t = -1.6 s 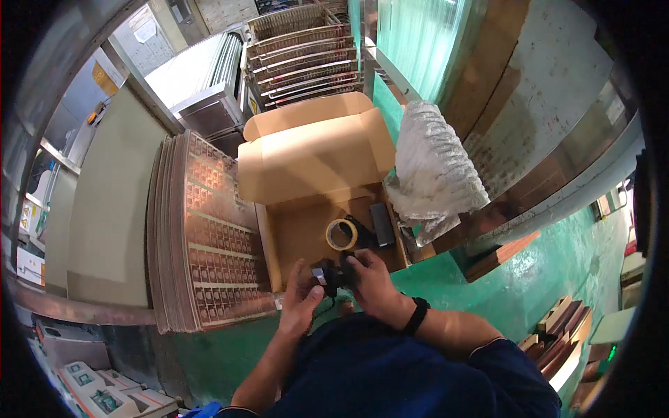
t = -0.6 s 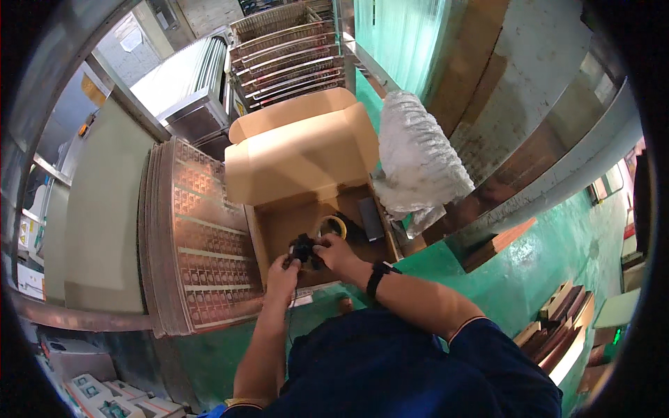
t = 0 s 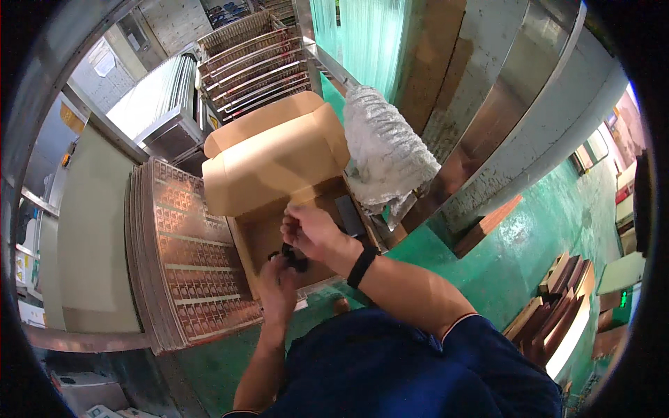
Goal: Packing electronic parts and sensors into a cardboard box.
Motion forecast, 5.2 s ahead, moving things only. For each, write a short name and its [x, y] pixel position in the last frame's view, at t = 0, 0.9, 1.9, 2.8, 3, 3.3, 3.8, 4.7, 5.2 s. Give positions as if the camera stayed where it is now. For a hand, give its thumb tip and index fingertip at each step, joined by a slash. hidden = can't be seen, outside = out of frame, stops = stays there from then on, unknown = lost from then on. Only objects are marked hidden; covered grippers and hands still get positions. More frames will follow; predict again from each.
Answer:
left hand: [292, 273]/[281, 260] [338, 293]/[351, 285] [364, 297]/[357, 277] [363, 300]/[362, 293] [361, 295]/[364, 291] [372, 292]/[371, 279] [369, 301]/[379, 290] [360, 299]/[367, 293] [353, 290]/[358, 287]
right hand: [291, 208]/[288, 214] [246, 272]/[246, 272] [351, 151]/[326, 160] [343, 155]/[326, 155] [335, 157]/[316, 158] [344, 155]/[329, 161] [330, 172]/[318, 182] [355, 266]/[351, 264] [355, 284]/[349, 271]

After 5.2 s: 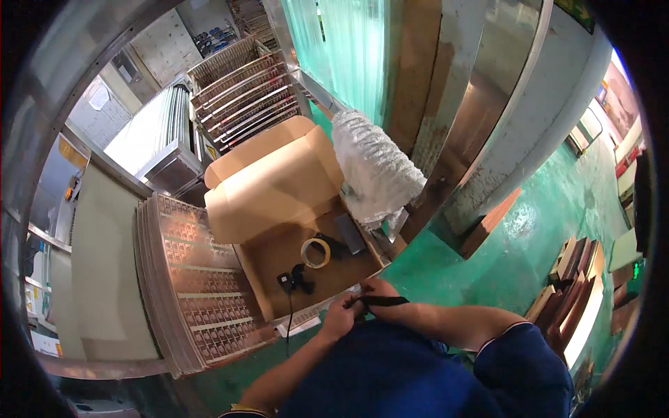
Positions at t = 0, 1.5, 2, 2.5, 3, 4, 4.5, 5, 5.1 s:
black wired camera module with strap: hidden [385, 294] [367, 287] [369, 293] [391, 301] [392, 298] [388, 298] [385, 292] [387, 291]
roll of yellowish tape: [316, 253] [316, 253] [316, 253] [316, 253] [316, 253] [298, 254] [279, 259] stops
dark gray rectangular power bank: [349, 234] [349, 234] [349, 234] [349, 234] [356, 237] [334, 226] stops
folded black fabric strap: [333, 247] [333, 247] [333, 247] [333, 247] [333, 247] [333, 247] [324, 249] [315, 256] [317, 256]
left hand: [360, 303]/[365, 299] [363, 299]/[364, 295] [351, 300]/[354, 292] [348, 309]/[348, 298] [362, 255]/[346, 214] [306, 265]/[293, 241] [315, 254]/[304, 248] [308, 261]/[307, 259] [309, 259]/[306, 256]
right hand: [362, 297]/[355, 286] [377, 306]/[368, 295] [381, 290]/[369, 276] [376, 299]/[375, 275] [396, 314]/[398, 293] [399, 309]/[400, 289] [393, 309]/[395, 288] [391, 305]/[394, 282] [392, 305]/[396, 282]

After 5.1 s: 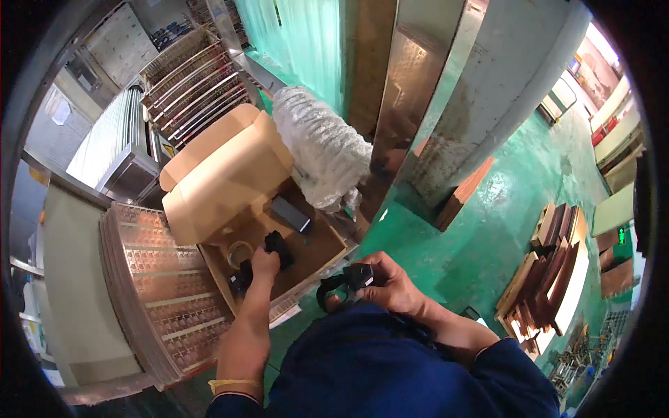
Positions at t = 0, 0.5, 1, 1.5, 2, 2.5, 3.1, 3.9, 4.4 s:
black wired camera module with strap: [350, 280] [357, 278] [348, 284] [351, 310] [342, 318] [364, 305] [372, 302] [383, 310] [387, 292]
left hand: [272, 251]/[270, 248] [282, 250]/[272, 240] [345, 284]/[348, 264] [355, 318]/[350, 293] [344, 324]/[337, 304] [356, 312]/[361, 278] [360, 301]/[366, 275] [385, 317]/[401, 283] [290, 258]/[282, 253]
right hand: [358, 294]/[359, 269] [365, 293]/[366, 266] [358, 302]/[358, 274] [355, 327]/[356, 301] [350, 334]/[352, 305] [375, 303]/[354, 305] [385, 287]/[353, 300] [388, 314]/[356, 297] [401, 294]/[380, 287]

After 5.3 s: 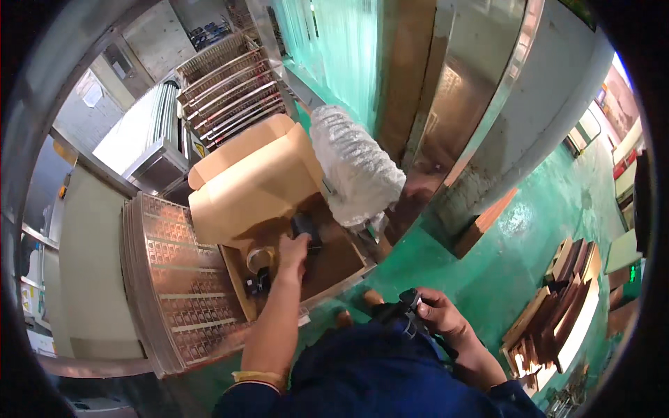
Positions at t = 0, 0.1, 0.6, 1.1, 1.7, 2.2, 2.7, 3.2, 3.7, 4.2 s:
black wired camera module with strap: [410, 304] [411, 302] [394, 301] [369, 299] [345, 299] [344, 295] [343, 291] [341, 290] [333, 296] [336, 301]
small black lens cap: [277, 290] [277, 290] [277, 290] [283, 287] [297, 280] [326, 279] hidden hidden hidden hidden
left hand: [308, 234]/[298, 227] [294, 236]/[285, 224] [278, 233]/[276, 218] [282, 299]/[275, 297] [296, 282]/[297, 271] [328, 300]/[318, 278] [342, 297]/[338, 263] [346, 299]/[335, 264] [322, 299]/[326, 279] [326, 307]/[331, 286]
right hand: [420, 306]/[404, 303] [419, 304]/[404, 300] [406, 304]/[392, 298] [380, 301]/[368, 293] [352, 302]/[343, 289] [349, 305]/[346, 287] [353, 302]/[349, 277] [345, 304]/[341, 275] [341, 308]/[339, 284] [340, 313]/[341, 290]

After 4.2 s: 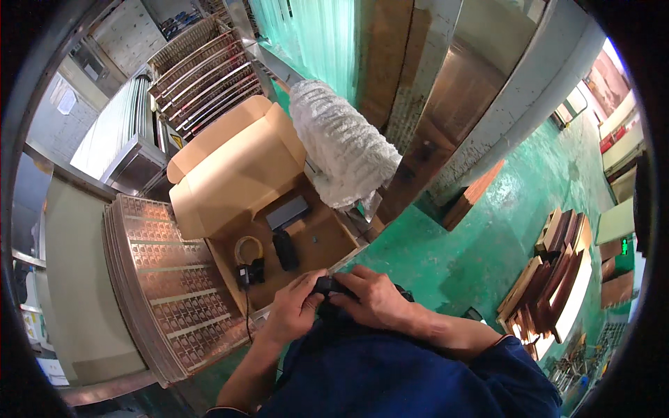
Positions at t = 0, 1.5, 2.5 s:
black wired camera module with strap: [330, 287] [312, 240] [306, 259]
folded black fabric strap: [285, 251] [293, 255] [268, 306]
left hand: [321, 296]/[325, 273] [299, 275]/[281, 254] [217, 325]/[213, 310]
right hand: [336, 301]/[335, 276] [316, 232]/[326, 222] [540, 348]/[554, 264]

